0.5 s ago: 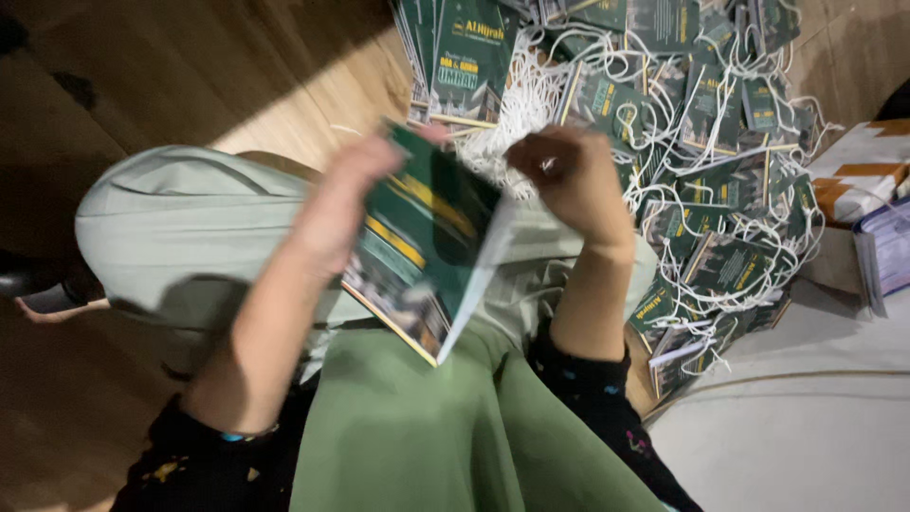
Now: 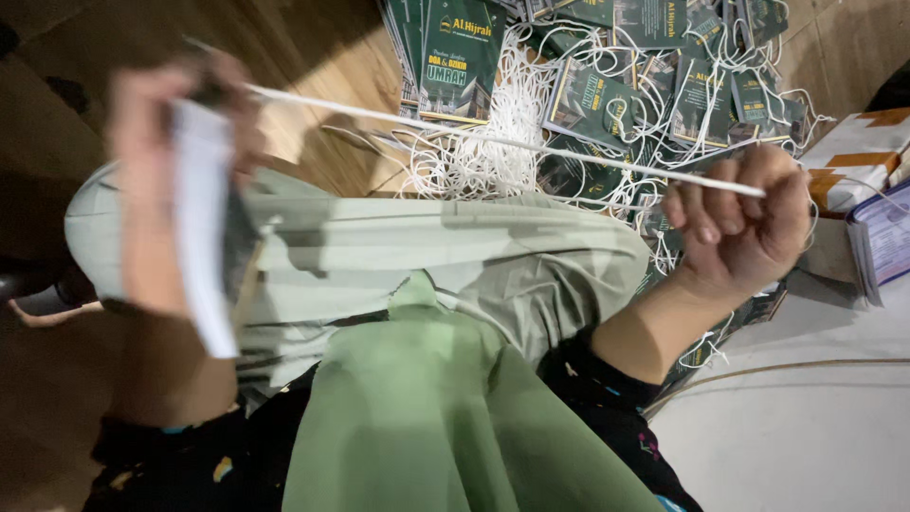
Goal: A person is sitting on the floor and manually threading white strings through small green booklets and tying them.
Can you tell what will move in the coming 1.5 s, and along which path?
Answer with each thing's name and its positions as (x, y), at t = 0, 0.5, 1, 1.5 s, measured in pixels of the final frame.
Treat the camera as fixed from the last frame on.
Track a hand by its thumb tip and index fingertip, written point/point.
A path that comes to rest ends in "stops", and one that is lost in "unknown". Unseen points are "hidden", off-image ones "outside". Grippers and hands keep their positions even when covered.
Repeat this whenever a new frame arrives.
small green booklet: (216, 220) (56, 96) (478, 226) (489, 236)
white string: (498, 139) (483, 173) (328, 132) (332, 136)
left hand: (185, 80)/(239, 85) outside (459, 239)/(431, 201) (478, 253)/(450, 222)
right hand: (798, 186)/(752, 224) outside/(851, 280) (492, 224)/(501, 210) (494, 242)/(509, 246)

